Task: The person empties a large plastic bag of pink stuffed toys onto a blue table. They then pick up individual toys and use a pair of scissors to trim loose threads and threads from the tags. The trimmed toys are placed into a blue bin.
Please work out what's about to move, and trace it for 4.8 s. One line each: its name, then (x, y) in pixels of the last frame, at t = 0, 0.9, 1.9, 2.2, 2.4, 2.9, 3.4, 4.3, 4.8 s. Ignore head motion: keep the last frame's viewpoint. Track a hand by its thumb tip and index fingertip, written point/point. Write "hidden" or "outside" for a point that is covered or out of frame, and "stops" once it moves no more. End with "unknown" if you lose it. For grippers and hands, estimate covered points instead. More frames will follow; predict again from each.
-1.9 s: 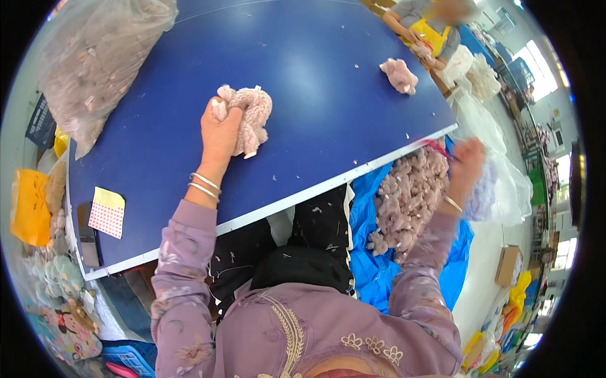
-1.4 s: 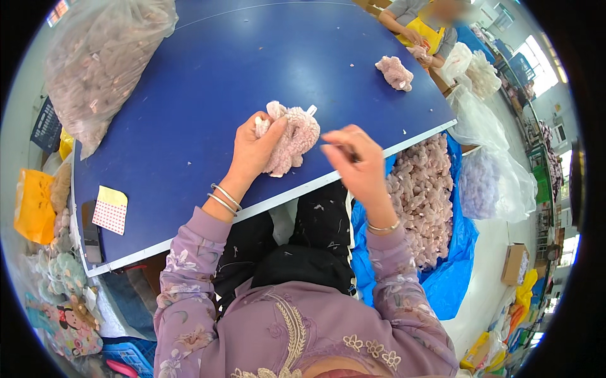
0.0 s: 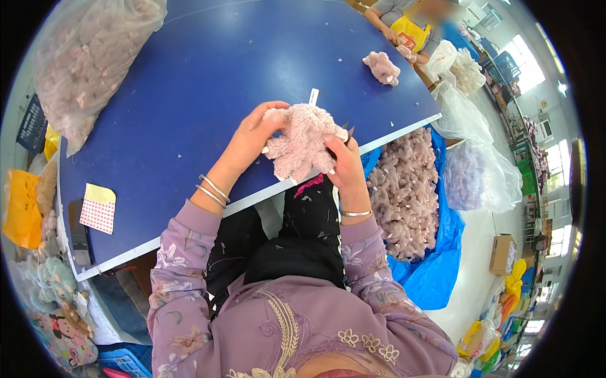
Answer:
thread snips with pink cord: (347, 135) hidden (190, 142) stops
large clear plastic bag: (90, 61) (90, 61) (115, 49) (141, 45) (144, 36) (136, 35) (152, 50) (165, 41) (167, 37)
heap of pink plush toys: (85, 66) (85, 66) (104, 55) (129, 48) (133, 38) (129, 37) (143, 51) (158, 39) (159, 37)
left hand: (279, 115)/(284, 107) (178, 84)/(180, 77) (177, 43)/(176, 44) (193, 71)/(201, 67) (195, 58)/(194, 62) (200, 44)/(189, 49) (225, 83)/(224, 78) (228, 58)/(230, 47) (240, 55)/(235, 48)
right hand: (325, 136)/(317, 125) (386, 140)/(380, 147) (243, 65)/(243, 60) (234, 50)/(240, 39) (215, 46)/(216, 40) (224, 31)/(220, 25) (252, 94)/(247, 87) (235, 75)/(243, 61) (243, 68)/(248, 64)

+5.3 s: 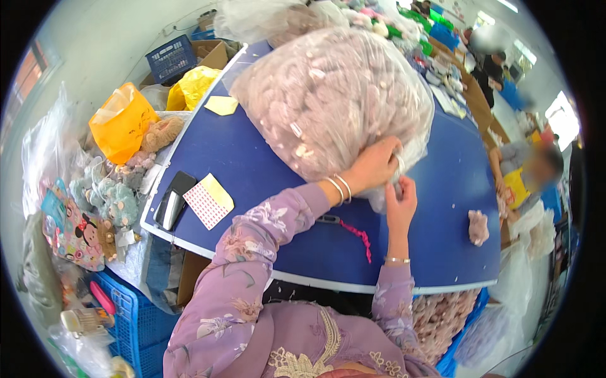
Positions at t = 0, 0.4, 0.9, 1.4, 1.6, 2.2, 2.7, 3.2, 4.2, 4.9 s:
thread snips with pink cord: (328, 219) hidden hidden hidden hidden hidden hidden hidden hidden (216, 193)
large clear plastic bag: (331, 104) (329, 106) (331, 107) (334, 113) (328, 114) (337, 115) (343, 111) (359, 113) (342, 142) (350, 140)
heap of pink plush toys: (327, 104) (325, 105) (327, 109) (330, 117) (325, 118) (332, 117) (339, 110) (353, 112) (341, 116) (341, 117)
left hand: (393, 156)/(395, 147) (387, 184)/(383, 176) (378, 211)/(374, 202) (376, 226)/(375, 216) (374, 227)/(377, 217) (374, 209)/(368, 207) (366, 219)/(375, 191) (358, 215)/(372, 191) (315, 223)/(318, 207) (220, 191)/(219, 176)
right hand: (388, 185)/(394, 181) (383, 187)/(388, 191) (374, 203)/(380, 193) (425, 185)/(422, 178) (387, 100)/(394, 76) (392, 220)/(399, 201) (400, 226)/(389, 224) (386, 191)/(382, 204) (443, 207)/(438, 206) (445, 216)/(440, 217)

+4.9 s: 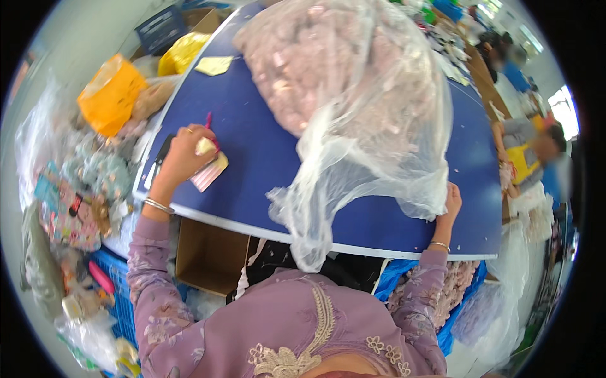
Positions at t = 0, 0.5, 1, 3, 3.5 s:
thread snips with pink cord: (206, 149) hidden hidden hidden (211, 172)
large clear plastic bag: (350, 99) (355, 92) (372, 119) (448, 60) (462, 58)
heap of pink plush toys: (341, 76) (351, 91) (371, 124) (429, 91) (438, 87)
left hand: (214, 151)/(212, 136) (305, 6)/(297, 8) (326, 89)/(321, 83) unknown
right hand: (448, 183)/(443, 184) (438, 197)/(453, 184) (445, 139)/(455, 124) (506, 84)/(504, 89) unknown

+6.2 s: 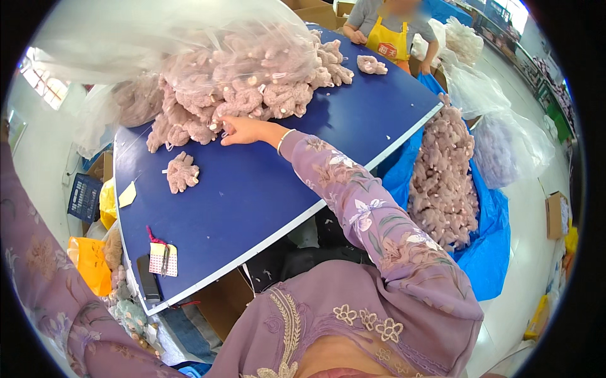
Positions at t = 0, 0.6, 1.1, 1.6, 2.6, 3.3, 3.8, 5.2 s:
large clear plastic bag: hidden hidden (128, 168) (294, 196) (301, 227) (308, 228) (302, 233) (298, 241)
right hand: (224, 145)/(221, 119) (251, 173)/(254, 159) (373, 157)/(310, 163) (384, 177)/(373, 174) (385, 234)/(377, 227) (419, 221)/(418, 219) (356, 278)/(350, 270) (349, 266)/(342, 259)

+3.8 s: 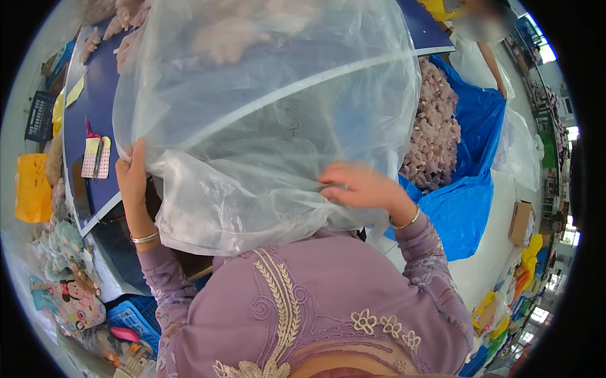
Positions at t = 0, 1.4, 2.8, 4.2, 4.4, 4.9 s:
large clear plastic bag: (265, 123) (257, 130) (370, 123) (489, 202) (488, 218) (437, 266)
left hand: (140, 143)/(147, 146) (127, 158)/(136, 156) (159, 166)/(136, 137) (422, 215)/(452, 202) (415, 165)/(454, 170) (371, 231)/(422, 238)
right hand: (329, 194)/(321, 183) (322, 176)/(312, 166) (489, 167)/(489, 158) (564, 198)/(574, 185) (549, 203)/(552, 186) (473, 201)/(470, 186)

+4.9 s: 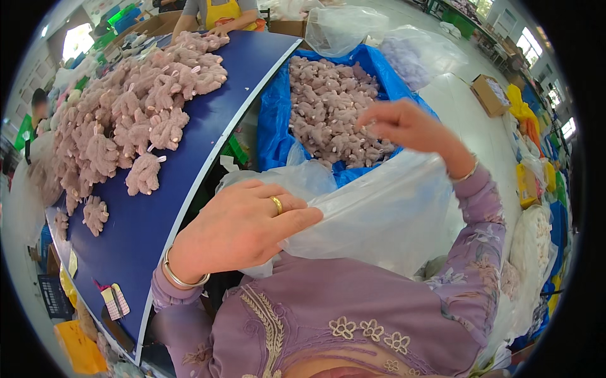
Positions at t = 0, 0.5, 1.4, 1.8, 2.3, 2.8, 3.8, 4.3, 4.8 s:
large clear plastic bag: (374, 217) (354, 217) (315, 99) (331, 67) (316, 19) (285, 38) (281, 27) (297, 68) (386, 97)
left hand: (271, 237)/(312, 214) (275, 233)/(305, 214) (266, 14)/(269, 19) (277, 45)/(239, 3) outside/(159, 1) outside outside (184, 98)/(178, 100) (331, 194)/(349, 163)
right hand: (374, 140)/(362, 132) (363, 171)/(353, 177) (395, 85)/(391, 63) outside outside unknown

